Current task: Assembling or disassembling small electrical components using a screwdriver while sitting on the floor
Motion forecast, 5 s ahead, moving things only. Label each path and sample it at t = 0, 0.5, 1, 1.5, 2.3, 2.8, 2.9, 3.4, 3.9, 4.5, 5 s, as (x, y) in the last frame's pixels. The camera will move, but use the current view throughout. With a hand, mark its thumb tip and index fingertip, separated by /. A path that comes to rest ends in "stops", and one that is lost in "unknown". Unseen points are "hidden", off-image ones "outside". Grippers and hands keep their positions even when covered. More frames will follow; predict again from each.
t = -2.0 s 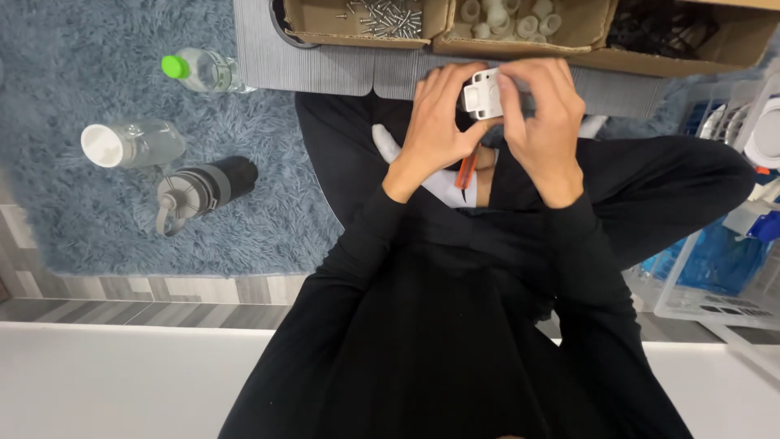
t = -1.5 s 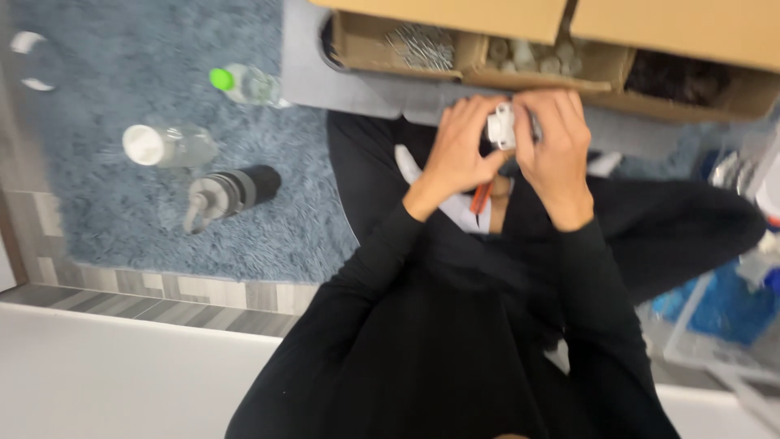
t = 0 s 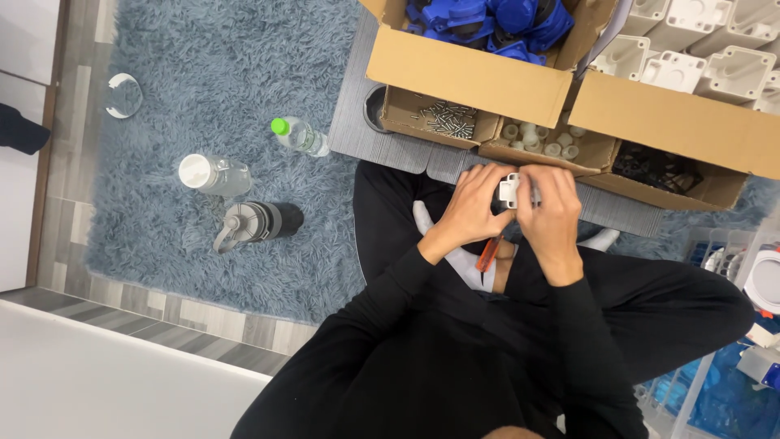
white plastic socket housing: (512, 190) (511, 190) (513, 189) (518, 188) (529, 186) (527, 186) (527, 186) (526, 186) (537, 183) (524, 203) (538, 241)
left hand: (519, 216)/(516, 173) (518, 215)/(515, 172) (515, 213)/(517, 171) (522, 213)/(525, 170) (510, 218)/(520, 182) (509, 214)/(519, 182) (509, 214)/(519, 182) (506, 215)/(518, 182) (506, 213)/(519, 180) (527, 231)/(526, 182) (536, 254)/(539, 219)
right hand: (524, 174)/(520, 172) (525, 173)/(522, 170) (526, 172)/(523, 170) (570, 188)/(568, 188) (562, 195)/(562, 195) (524, 205)/(523, 207) (523, 204)/(521, 205) (514, 206)/(515, 208) (516, 204)/(516, 205) (564, 201)/(563, 196) (543, 238)/(548, 211)

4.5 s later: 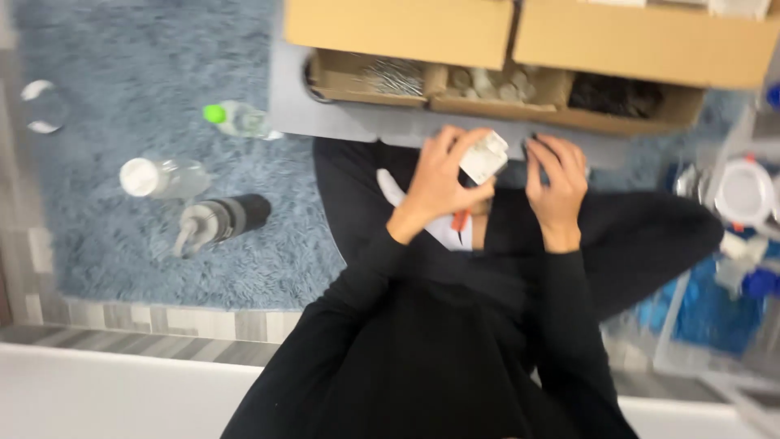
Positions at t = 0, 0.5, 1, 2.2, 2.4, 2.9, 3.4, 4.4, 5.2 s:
white plastic socket housing: (484, 157) (501, 198) (779, 15) (709, 40) stops
clear water bottle with green label: (245, 121) (245, 121) (245, 121) (241, 146) (302, 192) (381, 228) (387, 258) outside hidden
green bottle cap: (216, 113) (216, 113) (216, 113) (235, 137) (313, 185) (392, 241) (378, 288) (457, 199) (402, 287)
left hand: (496, 185)/(488, 134) (507, 209)/(503, 172) (427, 208)/(415, 182) (260, 128)/(215, 130) (339, 185)/(287, 174) (412, 245)/(380, 196) (393, 298)/(396, 240) outside unknown
right hand: (530, 147)/(528, 142) (511, 191)/(513, 162) (779, 4)/outside (408, 192)/(394, 170) (350, 228)/(341, 190) (402, 248)/(404, 226) (419, 323)/(359, 286) (468, 212)/(487, 182) (443, 265)/(444, 267)

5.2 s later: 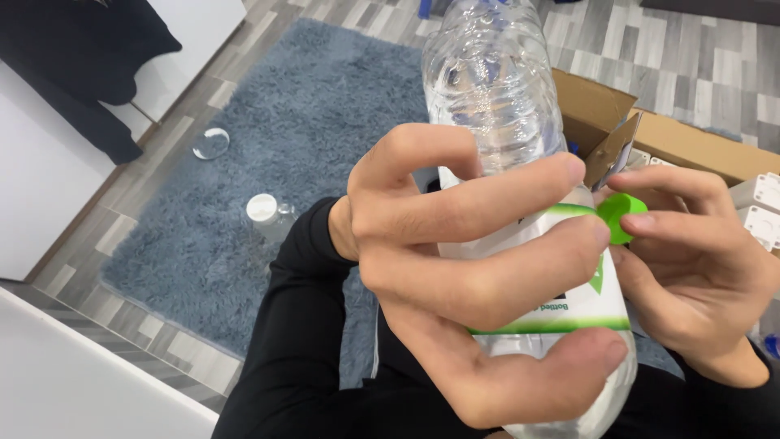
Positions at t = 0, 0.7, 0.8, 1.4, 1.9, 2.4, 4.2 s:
clear water bottle with green label: (524, 226) (506, 250) (501, 235) (446, 203) (444, 225) (435, 237) (358, 188)
green bottle cap: (622, 218) (682, 363) (663, 362) (466, 199) (461, 206) (452, 215) (356, 179)
left hand: (540, 313)/(614, 358) (539, 257)/(553, 263) (529, 225)/(536, 222) (477, 240)/(466, 194) (457, 267)/(464, 216) (439, 279)/(454, 240) (372, 169)/(334, 151)
right hand: (613, 244)/(636, 222) (691, 386)/(708, 347) (690, 381)/(648, 323) (500, 249)/(476, 232) (466, 254)/(483, 229) (479, 255)/(456, 256) (538, 308)/(547, 308)

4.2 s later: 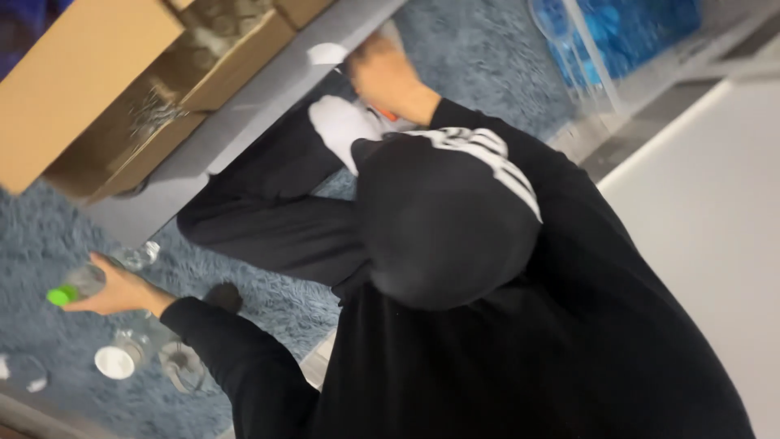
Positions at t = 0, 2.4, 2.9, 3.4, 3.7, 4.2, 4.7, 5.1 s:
clear water bottle with green label: (88, 283) (76, 302) stops
green bottle cap: (62, 295) (23, 329) stops
white socket with blue lid: hidden hidden hidden outside (368, 23) (319, 139) (293, 155) (291, 170)
left hand: (80, 215)/(28, 273) (275, 68)/(282, 66) (272, 37)/(294, 41) (259, 39)/(273, 39) (280, 84)/(288, 81) (316, 137)/(320, 129) (266, 226)/(249, 214) (276, 189)/(261, 169)

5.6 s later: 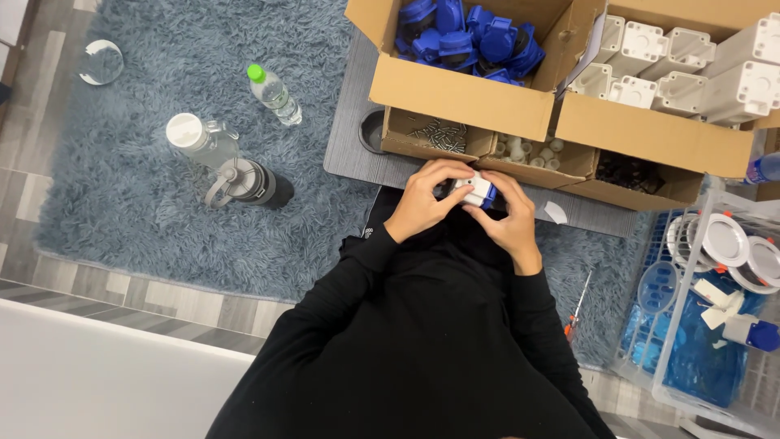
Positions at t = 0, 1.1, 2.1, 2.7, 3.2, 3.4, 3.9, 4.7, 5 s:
white socket with blue lid: (475, 190) (479, 192) (478, 192) (482, 194) (485, 201) (485, 204) (478, 192) (481, 187) (483, 187)
left hand: (472, 187)/(476, 176) (474, 192)/(482, 184) (470, 187)/(481, 187) (486, 189)/(485, 180) (535, 159)/(535, 154) (530, 169)/(530, 162) (484, 204)/(491, 192) (488, 198)/(494, 185) (487, 197)/(493, 184)
right hand: (464, 204)/(484, 173) (465, 204)/(483, 174) (463, 203)/(483, 173) (463, 202)/(482, 174) (465, 204)/(486, 184) (466, 205)/(486, 186) (469, 198)/(486, 175) (554, 288)/(571, 297) (562, 320)/(570, 317)

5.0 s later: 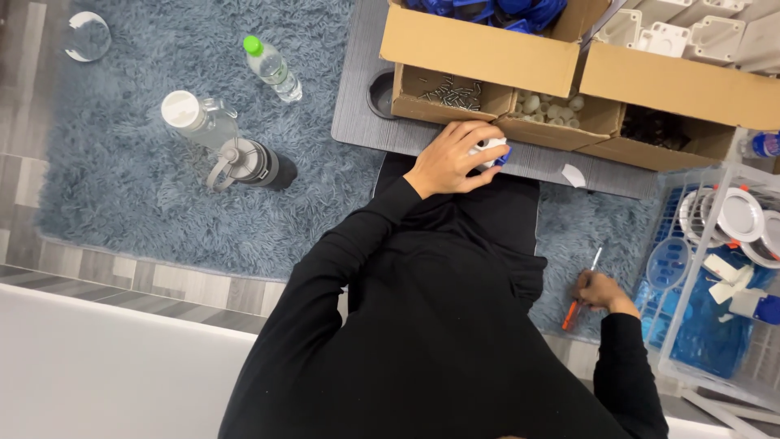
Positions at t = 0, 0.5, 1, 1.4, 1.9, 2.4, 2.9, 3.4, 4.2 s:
orange-handled screwdriver: (573, 310) (620, 297) (669, 270) (636, 218) (618, 210) (615, 209) (607, 221) (600, 218) (593, 214)
right hand: (570, 293)/(578, 289) (600, 286)/(601, 262) (662, 282)/(665, 261) (658, 223)/(663, 222) (633, 211)/(637, 210) (625, 200)/(619, 200) (593, 214)/(606, 200) (591, 207)/(601, 196) (609, 199)/(607, 188)

